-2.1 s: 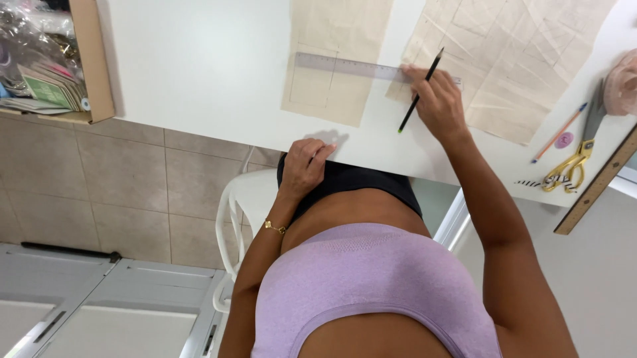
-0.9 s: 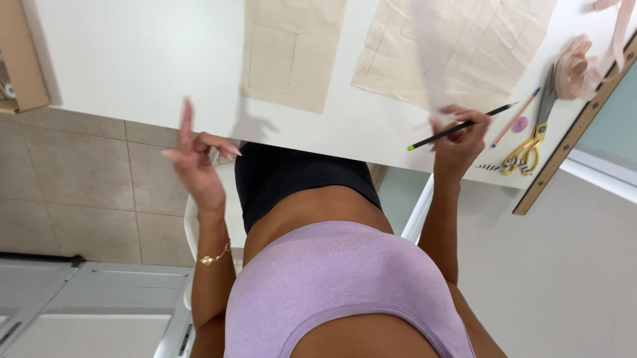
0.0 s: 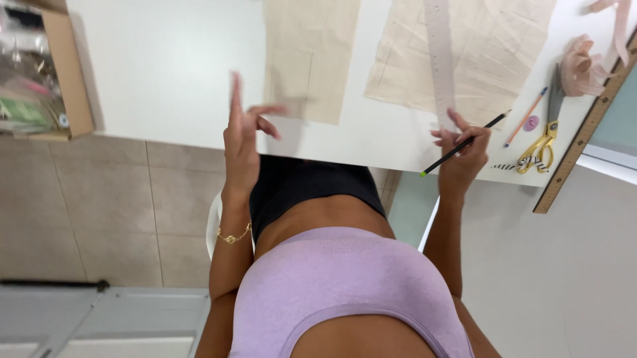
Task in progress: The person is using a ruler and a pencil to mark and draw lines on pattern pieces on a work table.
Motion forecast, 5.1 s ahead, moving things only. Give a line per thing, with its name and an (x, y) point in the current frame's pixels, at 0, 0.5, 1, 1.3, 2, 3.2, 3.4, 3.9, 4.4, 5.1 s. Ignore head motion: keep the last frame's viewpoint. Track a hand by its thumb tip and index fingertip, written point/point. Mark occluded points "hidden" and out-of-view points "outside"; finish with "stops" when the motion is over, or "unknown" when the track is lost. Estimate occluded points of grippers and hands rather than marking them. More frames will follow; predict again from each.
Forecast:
clear plastic ruler: (441, 60) (359, 98) (300, 86) (299, 92) (300, 90) (298, 82) stops
black pencil with green end: (465, 143) (348, 173) (293, 153) (300, 155) (336, 123) (332, 87) (332, 82) (326, 87) (327, 85) (332, 75)
left hand: (242, 124)/(247, 82) (273, 128)/(285, 117) (290, 76)/(299, 35) (300, 95)/(301, 44) (304, 102)/(301, 46) (302, 95)/(303, 48) stops
right hand: (445, 127)/(458, 140) (345, 158)/(347, 168) (281, 136)/(287, 147) (282, 138)/(294, 149) (337, 104)/(330, 94) (329, 54)/(327, 51) (328, 49)/(327, 47) (320, 53)/(317, 54) (320, 52)/(317, 51) (323, 41)/(320, 40)

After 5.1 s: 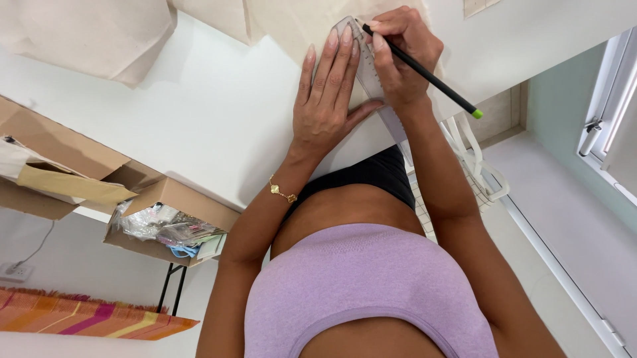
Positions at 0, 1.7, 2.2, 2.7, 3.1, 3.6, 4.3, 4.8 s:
clear plastic ruler: (376, 93) (341, 119) (339, 119) (338, 121) (330, 124) (330, 124) (341, 129) (360, 124)
black pencil with green end: (419, 69) hidden hidden (437, 74) (360, 105) (358, 106) (386, 185) (442, 148)
left hand: (390, 102)/(357, 47) (352, 122)/(312, 78) (349, 121)/(311, 77) (347, 123)/(312, 80) (342, 128)/(307, 80) (342, 126)/(307, 79) (327, 106)/(318, 84) (330, 146)/(321, 119)

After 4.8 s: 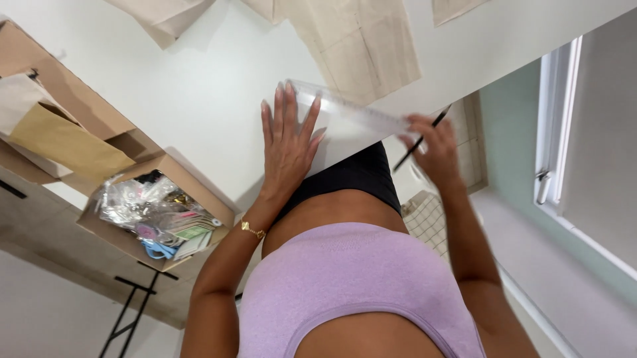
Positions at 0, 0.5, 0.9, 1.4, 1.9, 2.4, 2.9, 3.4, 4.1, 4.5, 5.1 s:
clear plastic ruler: (353, 111) (381, 19) (382, 16) (383, 17) (384, 18) (384, 17) (385, 15) (392, 18) outside outside outside
black pencil with green end: (422, 138) outside outside outside outside outside (373, 14) (427, 16) outside outside outside
left hand: (327, 128)/(323, 96) (400, 69)/(377, 36) (394, 62)/(372, 32) (393, 63)/(375, 32) (393, 63)/(376, 31) (392, 60)/(375, 30) (393, 61)/(375, 35) (396, 61)/(385, 33) (413, 68)/(412, 39) (413, 58)/(393, 29) (412, 57)/(392, 28)
right hand: (399, 131)/(414, 130) outside outside outside outside outside/(395, 0) (340, 22)/(348, 25) (408, 18)/(403, 19) outside outside outside

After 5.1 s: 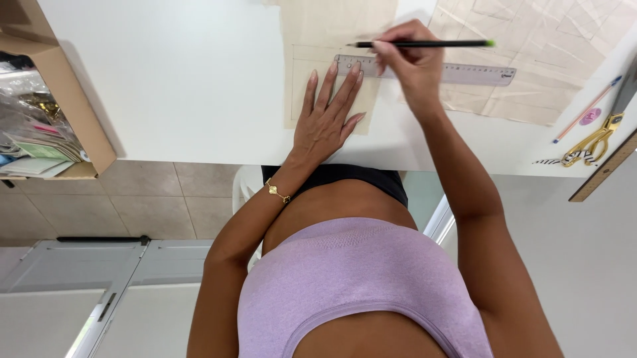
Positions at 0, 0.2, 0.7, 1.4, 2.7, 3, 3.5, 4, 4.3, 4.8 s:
clear plastic ruler: (426, 71) (428, 69) (426, 69) (428, 69) (405, 138) (409, 136) (410, 133) (409, 134) (409, 135) (406, 148)
black pencil with green end: (421, 44) (415, 42) (407, 60) (432, 68) (404, 155) (404, 154) (410, 138) (390, 129) (390, 131) (428, 149)
left hand: (365, 109)/(362, 75) (366, 109)/(362, 75) (366, 109)/(363, 75) (367, 108)/(364, 74) (342, 167)/(349, 141) (340, 165)/(350, 139) (334, 157)/(351, 139) (335, 155)/(351, 140) (338, 157)/(351, 140) (332, 155)/(352, 151)
right hand: (386, 40)/(387, 39) (369, 37)/(369, 41) (369, 48)/(357, 53) (403, 42)/(391, 33) (395, 138)/(394, 142) (398, 134)/(395, 142) (379, 122)/(370, 115) (359, 122)/(349, 122) (359, 121)/(349, 121) (398, 123)/(388, 117)

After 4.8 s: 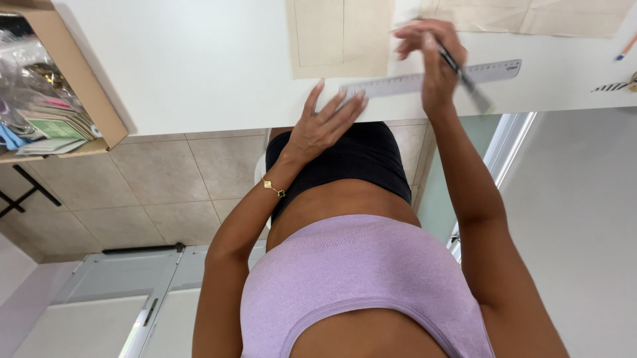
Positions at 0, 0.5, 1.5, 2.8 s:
clear plastic ruler: (428, 82) (417, 108) (337, 64) (337, 62)
black pencil with green end: (455, 68) (420, 131) (339, 150) (364, 118)
left hand: (343, 106)/(365, 97) (358, 134)/(371, 123) (342, 53)/outside (340, 55)/outside
right hand: (414, 42)/(401, 39) (396, 123)/(398, 108) (322, 127)/(341, 121) (369, 88)/(353, 84)

